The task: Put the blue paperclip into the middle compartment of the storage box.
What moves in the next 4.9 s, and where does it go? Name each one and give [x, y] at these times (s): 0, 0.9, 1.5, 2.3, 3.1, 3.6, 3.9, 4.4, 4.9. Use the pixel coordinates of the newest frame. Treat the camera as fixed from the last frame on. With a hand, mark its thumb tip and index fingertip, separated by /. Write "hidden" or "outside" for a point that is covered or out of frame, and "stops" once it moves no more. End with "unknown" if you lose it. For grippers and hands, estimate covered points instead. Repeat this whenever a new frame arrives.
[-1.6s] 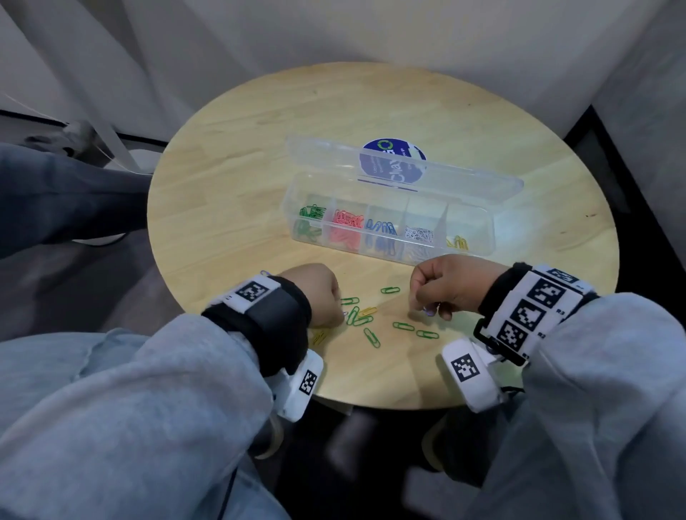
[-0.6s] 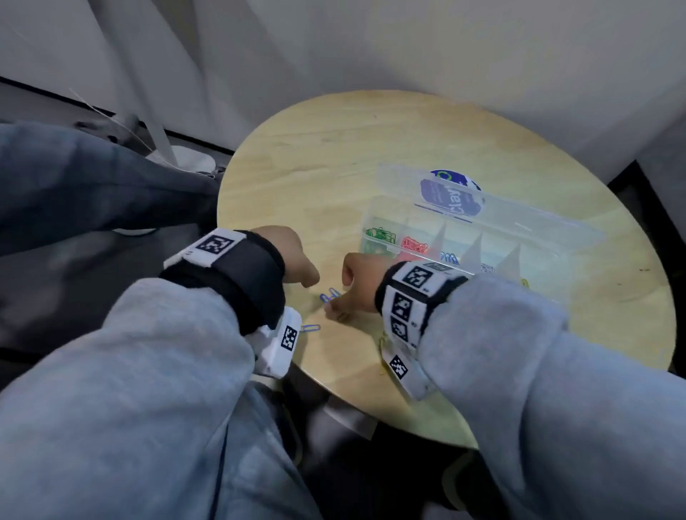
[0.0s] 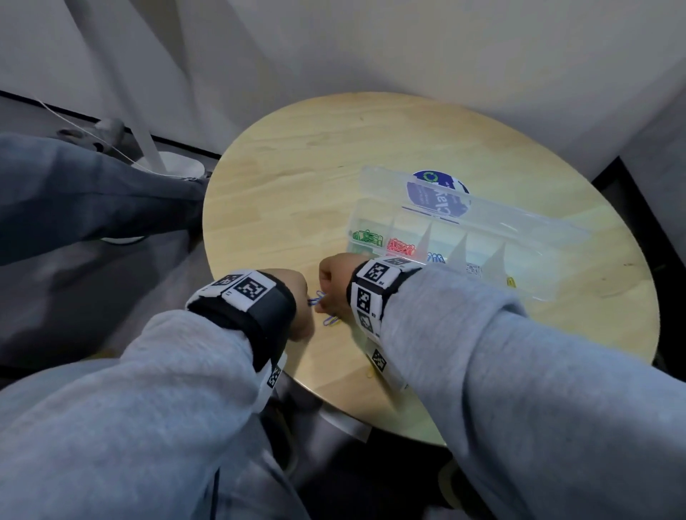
bunch of blue paperclips: hidden [291, 244] [296, 248] [302, 254] [286, 235] [301, 240] [326, 232] [405, 241] [439, 234]
bunch of blue paperclips: hidden [400, 298] [403, 302] [406, 307] hidden hidden [426, 310] [485, 239] hidden
left hand: [296, 326]/[291, 326] [295, 230]/[297, 233] [314, 310]/[313, 303] [322, 249]/[322, 244] [296, 217]/[314, 217] [308, 224]/[322, 220] [333, 221]/[354, 214] [392, 251]/[424, 229] [435, 239]/[455, 214]
right hand: [315, 305]/[331, 294] [373, 289]/[380, 289] [391, 307]/[387, 300] [386, 304]/[377, 296] [345, 319]/[347, 317] [367, 320]/[370, 319] [399, 310]/[401, 302] [480, 227]/[469, 223] [502, 262]/[485, 242]

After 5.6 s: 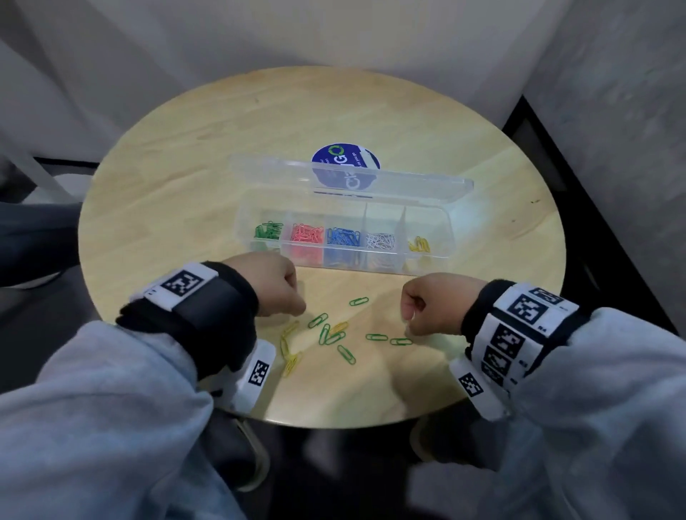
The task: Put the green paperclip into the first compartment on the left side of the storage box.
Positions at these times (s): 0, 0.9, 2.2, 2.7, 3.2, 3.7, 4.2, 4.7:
bunch of green paperclips: [330, 336] [331, 331] [301, 274] hidden hidden hidden hidden hidden
bunch of green paperclips: [389, 340] [378, 339] [360, 305] [371, 320] [370, 312] [368, 316] [373, 328] [367, 305]
left hand: [300, 305]/[294, 301] [325, 335]/[319, 309] [318, 268]/[308, 258] [341, 289]/[341, 293] [335, 339]/[343, 332] [349, 355]/[345, 334] [345, 354]/[344, 346] [318, 288]/[315, 283]
right hand: [408, 328]/[406, 319] [392, 339]/[391, 339] [364, 338]/[355, 300] [374, 335]/[375, 307] [367, 323]/[368, 303] [366, 321]/[369, 304] [382, 325]/[384, 327] [370, 313]/[376, 313]

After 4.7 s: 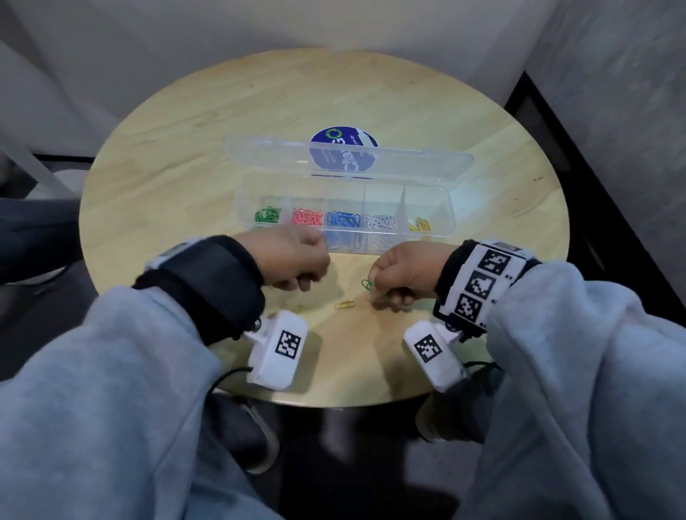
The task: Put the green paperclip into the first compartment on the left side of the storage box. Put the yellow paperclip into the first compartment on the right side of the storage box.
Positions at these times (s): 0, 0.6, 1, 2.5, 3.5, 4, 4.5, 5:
bunch of green paperclips: hidden [228, 219] [211, 209] hidden hidden hidden hidden hidden
bunch of green paperclips: [369, 285] [377, 275] [375, 266] hidden hidden hidden hidden hidden
bunch of yellow paperclips: hidden [290, 319] [290, 319] [290, 319] [290, 319] [204, 230] [239, 264] [270, 293]
bunch of yellow paperclips: hidden [295, 346] [295, 346] [295, 346] [295, 346] [294, 345] [323, 343] [345, 306]
left hand: [319, 270]/[316, 264] [230, 175]/[237, 194] [187, 151]/[231, 181] [270, 276]/[269, 262] [267, 285]/[264, 279] [219, 221]/[238, 213] [252, 261]/[253, 255] [293, 339]/[291, 303]
right hand: [372, 294]/[378, 292] [372, 269]/[379, 266] [363, 249]/[338, 246] [367, 315]/[362, 292] [365, 263]/[351, 261] [308, 337]/[289, 328] [321, 343]/[316, 336] [367, 284]/[369, 284]

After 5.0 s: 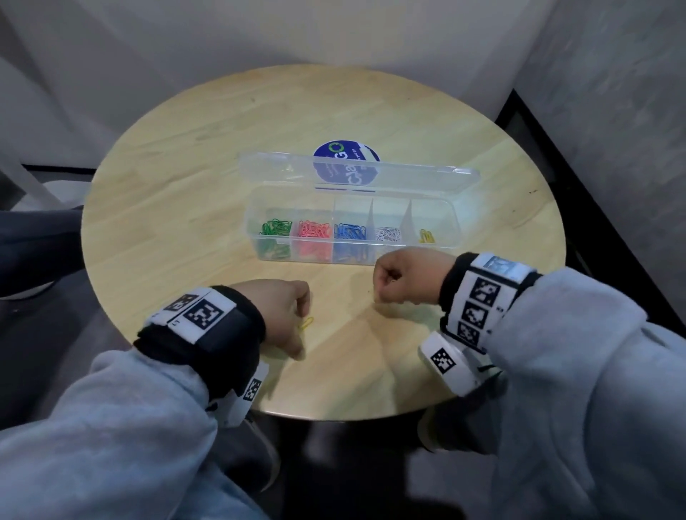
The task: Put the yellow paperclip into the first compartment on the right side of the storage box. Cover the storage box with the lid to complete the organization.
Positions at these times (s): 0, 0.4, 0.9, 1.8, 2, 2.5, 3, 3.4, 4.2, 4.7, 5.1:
clear plastic storage box with hinged lid: [353, 220] [353, 220] [353, 220] [353, 220] [353, 220] [353, 220] [353, 220] [353, 220] [353, 220] [353, 220] [363, 209]
bunch of yellow paperclips: [282, 306] [304, 327] [309, 327] [253, 253] [263, 252] [299, 241] [302, 249] hidden hidden hidden hidden
bunch of yellow paperclips: [356, 318] [372, 289] [373, 293] [446, 211] [431, 232] [431, 232] hidden hidden hidden hidden hidden
single yellow paperclip: hidden hidden hidden [386, 303] [386, 303] [411, 275] [437, 246] [459, 221] hidden hidden hidden
left hand: [306, 352]/[302, 315] [307, 333]/[303, 318] [307, 329]/[300, 321] [262, 237]/[263, 241] [275, 233]/[278, 235] [309, 226]/[316, 229] [314, 236]/[319, 236] [319, 240]/[322, 242] [436, 209]/[450, 202] [256, 145]/[258, 108] [244, 156]/[249, 157]
right hand: [378, 295]/[381, 296] [378, 298]/[368, 297] [377, 302]/[371, 301] [449, 216]/[431, 197] [457, 223]/[432, 201] [403, 307]/[375, 301] [411, 290]/[410, 292] [461, 220]/[454, 218] [492, 204]/[488, 203] [459, 195]/[474, 158] [465, 175]/[447, 169]

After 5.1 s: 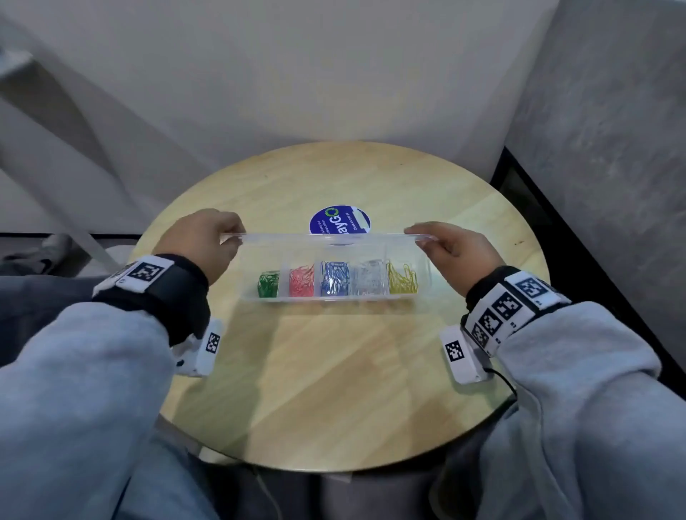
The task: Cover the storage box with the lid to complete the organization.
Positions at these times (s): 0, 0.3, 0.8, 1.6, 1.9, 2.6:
clear plastic storage box with hinged lid: [334, 270] [336, 270] [331, 281] [337, 291] [334, 289] [330, 301]
left hand: [232, 234]/[239, 233] [236, 247]/[238, 248] [232, 241]/[234, 242] [282, 300]/[282, 264] [282, 301]/[291, 264] [176, 369]/[191, 314]
right hand: [420, 239]/[403, 234] [419, 249]/[408, 241] [423, 242]/[407, 242] [377, 319]/[368, 272] [393, 307]/[374, 269] [476, 325]/[454, 292]

